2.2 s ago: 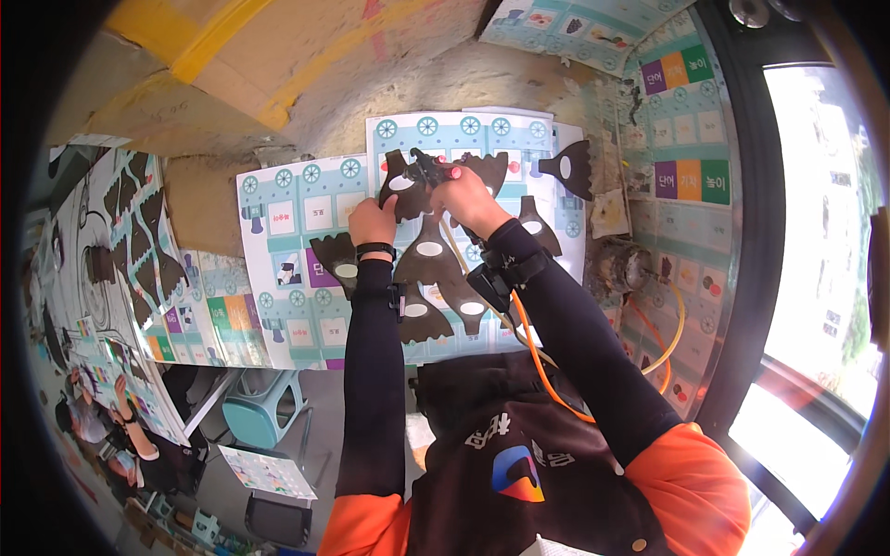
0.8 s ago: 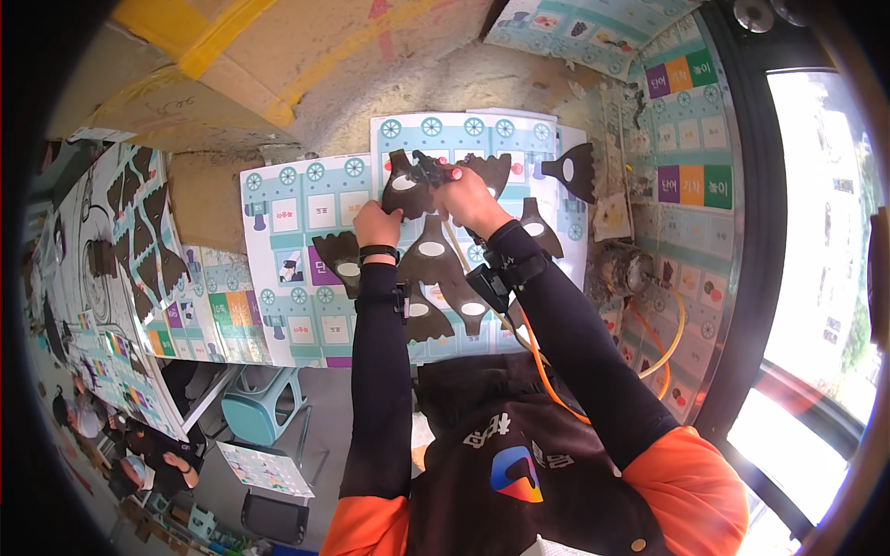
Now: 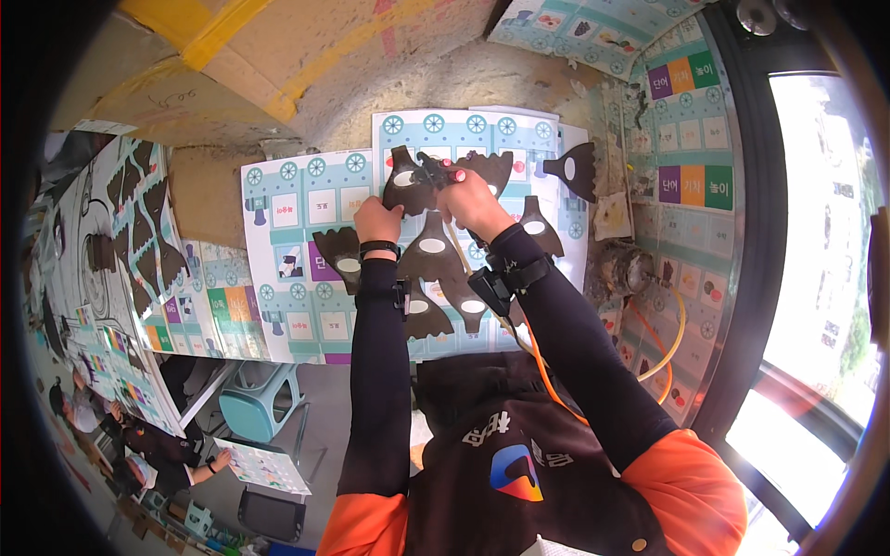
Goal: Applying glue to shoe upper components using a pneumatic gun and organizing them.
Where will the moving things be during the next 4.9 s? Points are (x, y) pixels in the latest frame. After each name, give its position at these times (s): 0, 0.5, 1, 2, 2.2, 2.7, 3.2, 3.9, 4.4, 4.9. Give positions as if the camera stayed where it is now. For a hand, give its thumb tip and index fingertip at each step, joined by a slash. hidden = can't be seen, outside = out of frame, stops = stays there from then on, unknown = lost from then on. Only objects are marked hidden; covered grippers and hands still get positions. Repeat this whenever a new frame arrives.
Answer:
black pneumatic glue gun: (437, 172) (531, 177) (653, 259) (577, 134) (567, 139) (565, 137) (574, 133) (577, 136) (572, 142) (578, 138)
dark scalloped shoe upper piece: (576, 168) (576, 168) (593, 153) (546, 145) stops
left hand: (402, 205)/(382, 208) (423, 179)/(399, 170) (575, 150)/(573, 135) (539, 173)/(544, 162) (533, 181)/(539, 165) (537, 181)/(540, 170) (539, 179)/(541, 170) (541, 180)/(540, 172) stops
right hand: (442, 195)/(444, 201) (561, 199)/(556, 183) (686, 270)/(680, 249) (605, 152)/(601, 152) (591, 157)/(593, 166) (587, 160)/(589, 169) (595, 152)/(593, 152) (599, 157)/(597, 161) stops

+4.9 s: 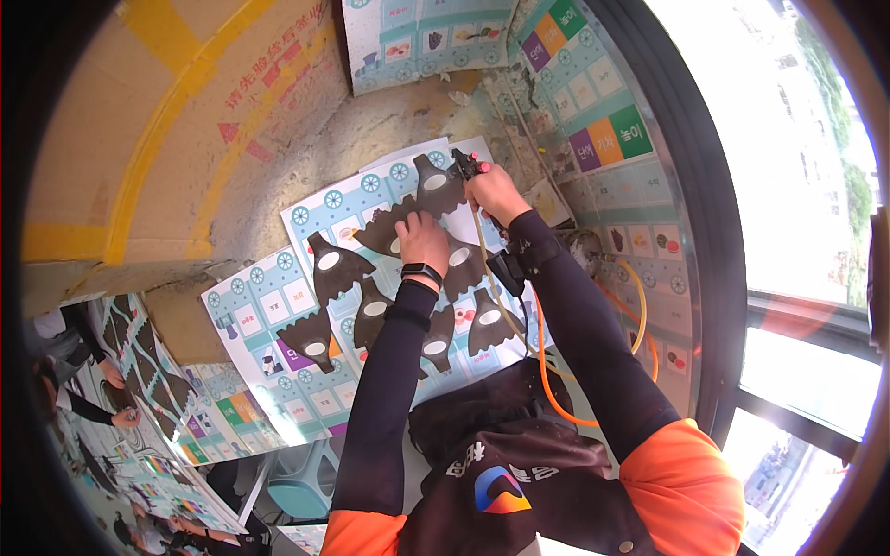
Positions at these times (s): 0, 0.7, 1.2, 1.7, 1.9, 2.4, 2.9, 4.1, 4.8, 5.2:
black pneumatic glue gun: (466, 165) (557, 329) (566, 302) stops
dark scalloped shoe upper piece: (438, 188) (438, 188) (438, 188) (438, 188) (438, 188) (438, 188) (438, 188) (438, 188) (457, 216) (440, 238)
dark scalloped shoe upper piece: (310, 339) (310, 339) (311, 342) (290, 346) (269, 296) (342, 192) (349, 207) (349, 207) (363, 245) (324, 294)
teal printed cardboard sheet: (412, 267) (412, 267) (412, 267) (412, 267) (412, 267) (412, 267) (412, 267) (398, 269) (425, 287) (421, 307)
left hand: (433, 231)/(430, 230) (306, 394)/(294, 395) (289, 363)/(271, 355) (269, 365)/(262, 355) (237, 312)/(239, 302) (317, 173)/(310, 158) (312, 436)/(305, 429) (337, 442)/(329, 435) (395, 524)/(393, 520) (394, 539)/(390, 536)
right hand: (464, 191)/(466, 196) (573, 360)/(577, 334) (575, 356)/(586, 333) (500, 368)/(499, 353) (441, 318)/(441, 305) (517, 365)/(515, 359) (536, 353)/(548, 330) (534, 372)/(546, 359) (537, 409)/(535, 387) (533, 448)/(532, 427)

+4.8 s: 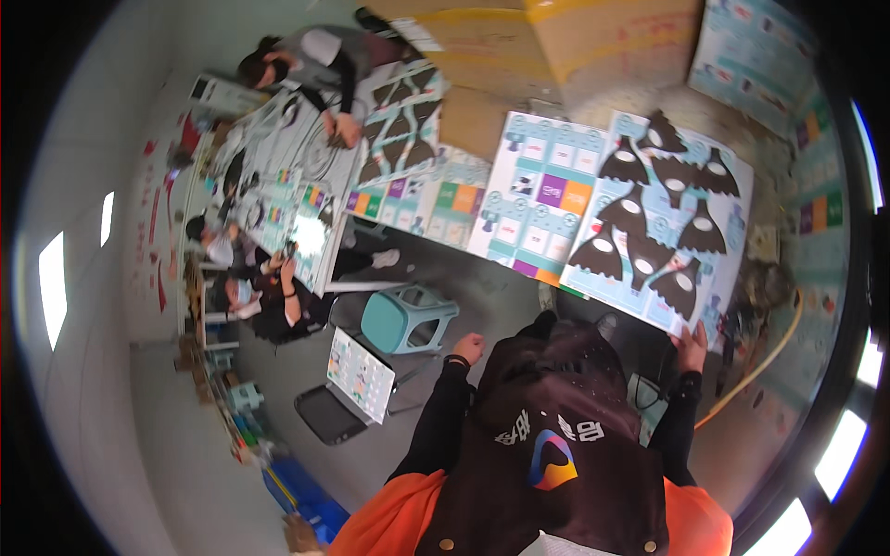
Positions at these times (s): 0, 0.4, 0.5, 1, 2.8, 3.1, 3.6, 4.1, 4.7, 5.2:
dark scalloped shoe upper piece: (715, 175) (701, 170) (678, 168) (491, 178) (342, 210) (324, 238) (318, 242) (309, 255) (304, 276) (292, 317)
dark scalloped shoe upper piece: (662, 135) (626, 133) (599, 138) (416, 183) (313, 247) (301, 270) (297, 269) (288, 285) (286, 306) (283, 346)
teal printed cardboard sheet: (656, 222) (635, 232) (611, 237) (446, 262) (361, 286) (343, 309) (340, 310) (328, 322) (322, 335) (320, 360)
left hand: (483, 340)/(482, 339) (458, 357)/(457, 355) (451, 358)/(449, 355) (388, 379)/(390, 378) (408, 421)/(413, 421) (388, 426)/(394, 428) (354, 427)/(348, 425) (341, 419)/(336, 415) (353, 417)/(352, 413) (351, 425)/(353, 421)
right hand: (685, 328)/(692, 316) (662, 352)/(671, 340) (646, 362)/(654, 348) (484, 370)/(491, 353) (401, 322)/(399, 310) (372, 351)/(371, 338) (370, 354)/(372, 341) (358, 356)/(359, 346) stops

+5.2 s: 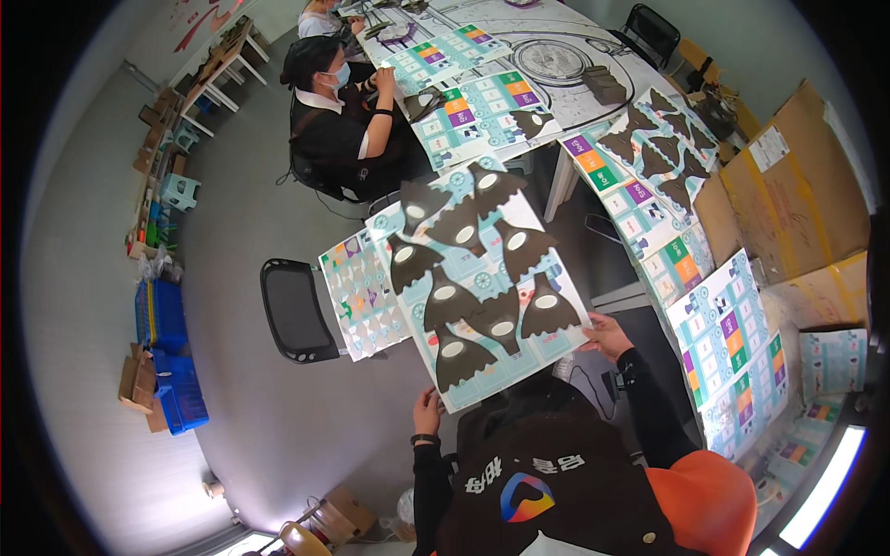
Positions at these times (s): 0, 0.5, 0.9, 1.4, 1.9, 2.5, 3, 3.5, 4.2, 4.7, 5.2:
dark scalloped shoe upper piece: (492, 186) (452, 210) (441, 215) (437, 226) (453, 226) (467, 225) (486, 233) stops
dark scalloped shoe upper piece: (420, 204) (416, 209) (408, 217) (406, 231) (429, 230) (427, 241) (441, 239) stops
teal printed cardboard sheet: (473, 278) (445, 291) (438, 292) (438, 297) (465, 281) (465, 273) (471, 280) stops
left hand: (434, 393)/(434, 386) (387, 379)/(364, 362) (388, 376)/(373, 364) (415, 375)/(417, 367) (460, 342)/(458, 338) (450, 325)/(447, 323) (439, 325)/(436, 322) (416, 299)/(401, 287) (394, 336)/(383, 328) (420, 281)/(411, 286) (516, 270)/(503, 263)
right hand: (582, 330)/(577, 316) (554, 325)/(546, 314) (544, 322)/(538, 312) (533, 316)/(527, 308) (542, 277)/(537, 275) (531, 284)/(529, 279) (525, 310)/(524, 305) (531, 322)/(534, 311) (511, 358)/(511, 356) (454, 237)/(452, 216) (508, 264)/(497, 253)

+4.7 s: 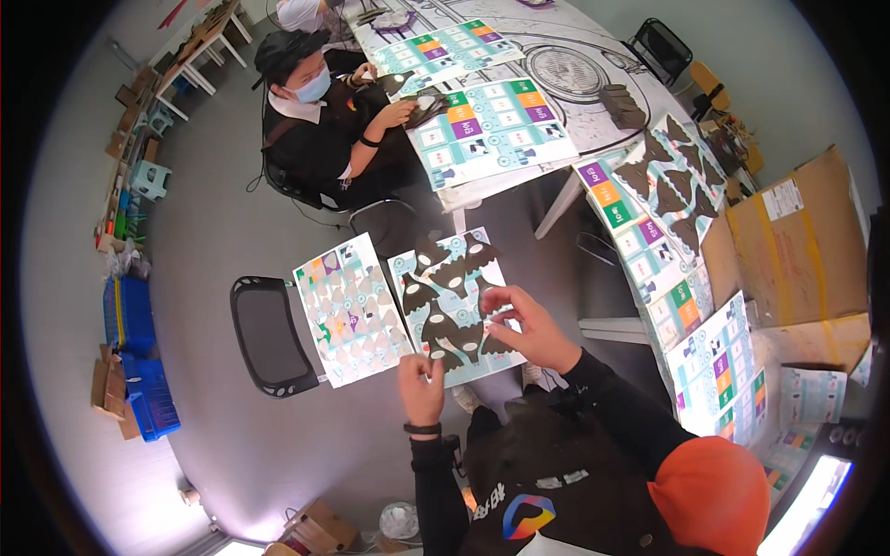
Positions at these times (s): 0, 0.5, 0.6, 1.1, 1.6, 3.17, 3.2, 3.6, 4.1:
left hand: (437, 364)/(427, 372) (580, 394)/(567, 388) (575, 402)/(562, 403) (569, 444)/(557, 421) (543, 455)/(541, 441) (491, 462)/(475, 470) (484, 464)/(468, 470) (447, 486)/(440, 493) (446, 493)/(442, 501)
right hand: (494, 332)/(491, 303) (578, 398)/(572, 392) (540, 453)/(537, 401) (581, 550)/(547, 446) outside/(543, 488) (530, 495)/(506, 472) (525, 482)/(504, 464) outside outside

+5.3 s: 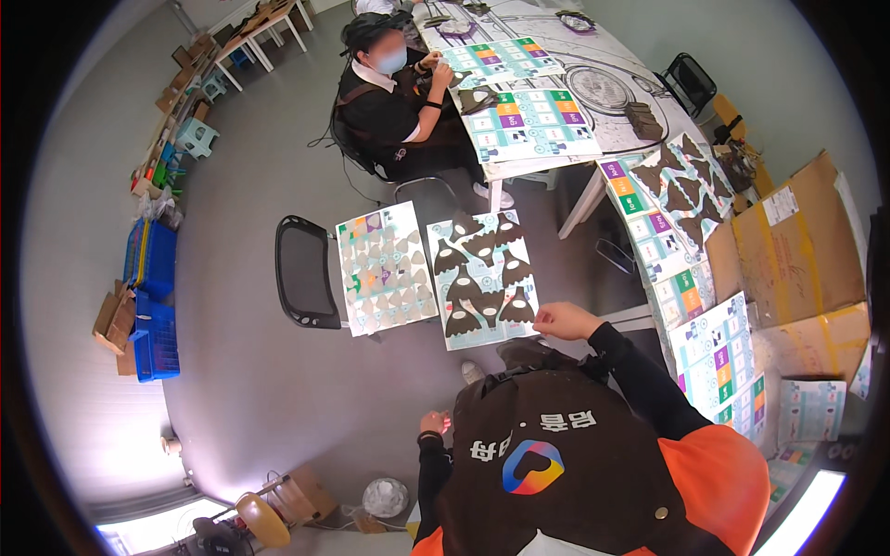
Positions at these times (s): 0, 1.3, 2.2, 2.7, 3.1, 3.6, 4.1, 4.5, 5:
left hand: (447, 409)/(445, 417) (451, 406)/(447, 412) (454, 399)/(454, 407) (452, 384)/(448, 391) (467, 371)/(464, 376) (571, 326)/(561, 334) (555, 337)/(548, 345) (544, 356)/(538, 364) (543, 355)/(536, 364)
right hand: (537, 326)/(542, 324) (568, 229)/(580, 277) (592, 218)/(602, 273) (590, 230)/(598, 284) (659, 240)/(656, 281) (722, 227)/(723, 252) (716, 218)/(716, 243) (707, 219)/(707, 246) (702, 222)/(702, 248)

